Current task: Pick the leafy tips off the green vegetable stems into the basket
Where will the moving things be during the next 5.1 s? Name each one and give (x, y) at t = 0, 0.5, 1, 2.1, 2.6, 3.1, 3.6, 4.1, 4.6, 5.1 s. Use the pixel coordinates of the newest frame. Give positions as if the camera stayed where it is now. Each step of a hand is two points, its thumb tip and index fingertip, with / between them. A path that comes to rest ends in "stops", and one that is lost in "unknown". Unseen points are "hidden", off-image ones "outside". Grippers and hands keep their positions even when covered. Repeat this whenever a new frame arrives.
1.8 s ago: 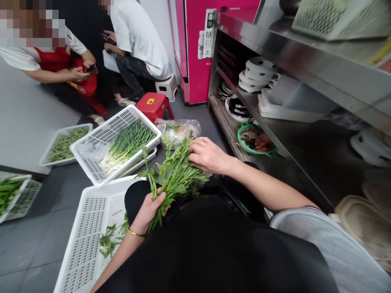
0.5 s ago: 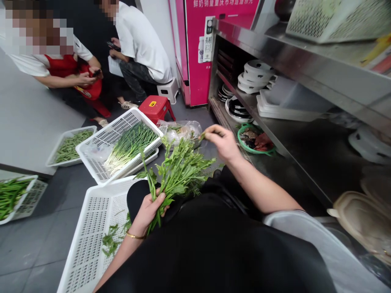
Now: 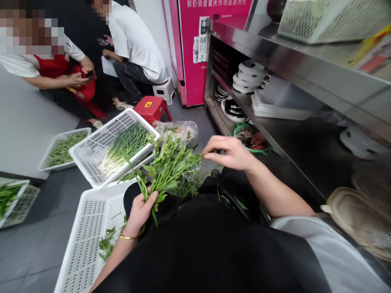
bunch of leafy green vegetable stems: (165, 169) (166, 174) (168, 174) (150, 163) (147, 165) (165, 169) stops
left hand: (158, 193)/(158, 197) (156, 200)/(155, 199) (156, 197)/(153, 201) (168, 201)/(171, 180) (168, 182)/(164, 182) (170, 192)/(177, 188) (176, 191)/(176, 192) (166, 184)/(171, 192) (174, 189)/(177, 199) (179, 193)/(172, 204)
right hand: (202, 160)/(201, 159) (218, 148)/(213, 151) (211, 177)/(205, 169) (169, 211)/(169, 206) (172, 181)/(174, 171) (175, 171)/(177, 169) (181, 168)/(185, 168) (174, 175)/(168, 166) (164, 148)/(171, 151) (172, 145)/(179, 150)

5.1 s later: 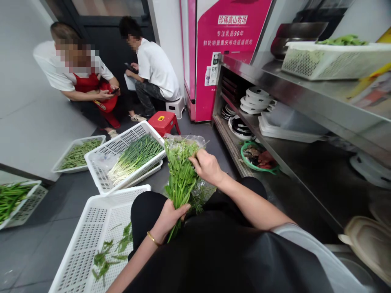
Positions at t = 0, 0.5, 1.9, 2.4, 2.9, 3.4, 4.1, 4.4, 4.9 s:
left hand: (191, 204)/(183, 215) (189, 202)/(185, 206) (191, 203)/(183, 213) (184, 196)/(179, 204) (190, 203)/(185, 207) (188, 200)/(182, 200) (185, 200)/(178, 195) (186, 197)/(181, 199) (185, 199)/(180, 201)
right hand: (189, 157)/(195, 162) (202, 173)/(203, 172) (202, 160)/(203, 162) (234, 175)/(235, 177) (188, 183)/(185, 176) (187, 183)/(189, 182) (183, 179)/(188, 182) (180, 192)/(180, 192) (201, 180)/(200, 181)

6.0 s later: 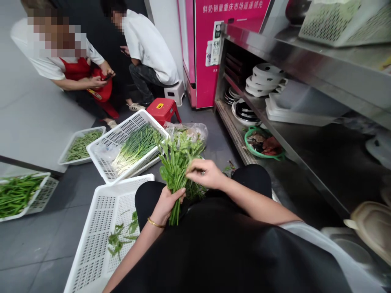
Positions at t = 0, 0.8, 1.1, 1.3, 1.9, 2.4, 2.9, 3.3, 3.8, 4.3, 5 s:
bunch of leafy green vegetable stems: (177, 169) (163, 159) (168, 158) (176, 163) (182, 170) (169, 165) (180, 165) (178, 167) (183, 172) (186, 174) (149, 166)
left hand: (186, 188)/(182, 193) (173, 182)/(168, 186) (175, 185)/(171, 187) (179, 189)/(175, 190) (184, 192)/(185, 192) (174, 191)/(170, 199) (180, 191)/(178, 187) (178, 192)/(178, 182) (183, 193)/(183, 184) (185, 194)/(186, 186) (167, 187)/(169, 180)
right hand: (190, 174)/(190, 174) (259, 157)/(257, 160) (212, 138)/(210, 135) (193, 141)/(196, 145) (191, 141)/(194, 145) (231, 142)/(233, 146) (198, 138)/(202, 145) (215, 157)/(218, 156) (188, 153)/(185, 149) (193, 149)/(194, 150) (204, 167)/(203, 168)

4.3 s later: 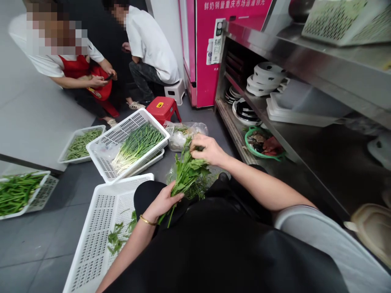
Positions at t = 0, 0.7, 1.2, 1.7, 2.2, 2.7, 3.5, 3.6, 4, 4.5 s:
bunch of leafy green vegetable stems: (185, 174) (148, 166) (163, 165) (156, 167) (146, 161) (153, 157) (182, 158) (180, 145) (179, 150) (180, 145)
handful of plucked green leafy tips: hidden hidden hidden hidden hidden hidden hidden hidden (254, 145) (205, 153)
left hand: (184, 195)/(186, 186) (167, 187)/(168, 181) (181, 182)/(182, 179) (174, 185)/(175, 181) (168, 183)/(167, 182) (173, 180)/(170, 179) (192, 178)/(188, 178) (194, 174)/(190, 174) (192, 173)/(188, 169) (194, 172)/(192, 168)
right hand: (193, 149)/(194, 150) (203, 168)/(203, 168) (181, 170)/(182, 174) (179, 163)/(179, 166) (194, 160)/(188, 159) (204, 156)/(202, 159) (203, 171)/(203, 175) (208, 161)/(206, 167) (263, 127)/(258, 134) (195, 158)/(196, 158)

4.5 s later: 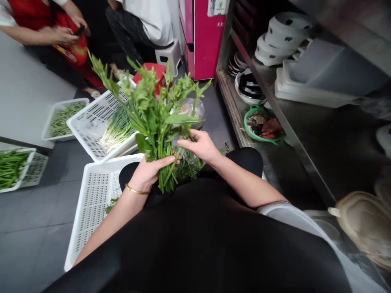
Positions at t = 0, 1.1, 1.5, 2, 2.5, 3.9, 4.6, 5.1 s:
bunch of leafy green vegetable stems: (159, 126) (130, 148) (140, 149) (147, 147) (155, 149) (138, 149) (145, 152) (150, 153)
handful of plucked green leafy tips: (191, 137) (225, 140) (204, 155) (228, 138) (189, 159) (223, 131) (206, 159) (243, 148)
left hand: (176, 158)/(176, 153) (156, 178)/(154, 169) (164, 178)/(163, 171) (167, 172)/(169, 165) (171, 173)/(173, 165) (153, 178)/(154, 172) (159, 179)/(160, 173) (165, 171)/(165, 167)
right hand: (177, 142)/(180, 142) (218, 128)/(212, 134) (179, 173)/(185, 172) (219, 116)/(217, 127) (172, 155)/(176, 155) (198, 141)/(196, 136) (183, 167)/(187, 163) (227, 133)/(226, 138)

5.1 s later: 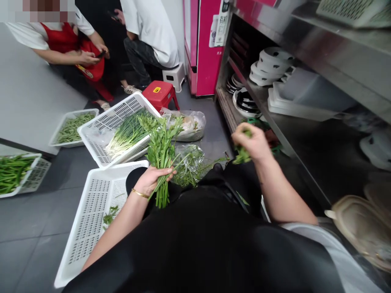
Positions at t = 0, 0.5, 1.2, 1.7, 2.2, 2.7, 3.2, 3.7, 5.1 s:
bunch of leafy green vegetable stems: (162, 155) (168, 153) (174, 145) (164, 149) (157, 152) (154, 151) (163, 153) (187, 140) (162, 141)
handful of plucked green leafy tips: (244, 149) (198, 179) (259, 143) (222, 145) (224, 153) (238, 155) (203, 172) (256, 146) (226, 176)
left hand: (175, 170)/(174, 167) (182, 175)/(181, 170) (187, 172)/(186, 164) (177, 174)/(180, 164) (169, 175)/(170, 172) (168, 172)/(168, 168) (178, 176)/(177, 175) (195, 162)/(195, 154) (179, 155)/(179, 148)
right hand: (230, 136)/(229, 141) (183, 176)/(185, 178) (264, 122)/(250, 128) (207, 149)/(200, 144) (216, 154)/(221, 154) (230, 140)/(229, 143) (189, 167)/(191, 168) (250, 129)/(246, 133) (213, 170)/(215, 171)

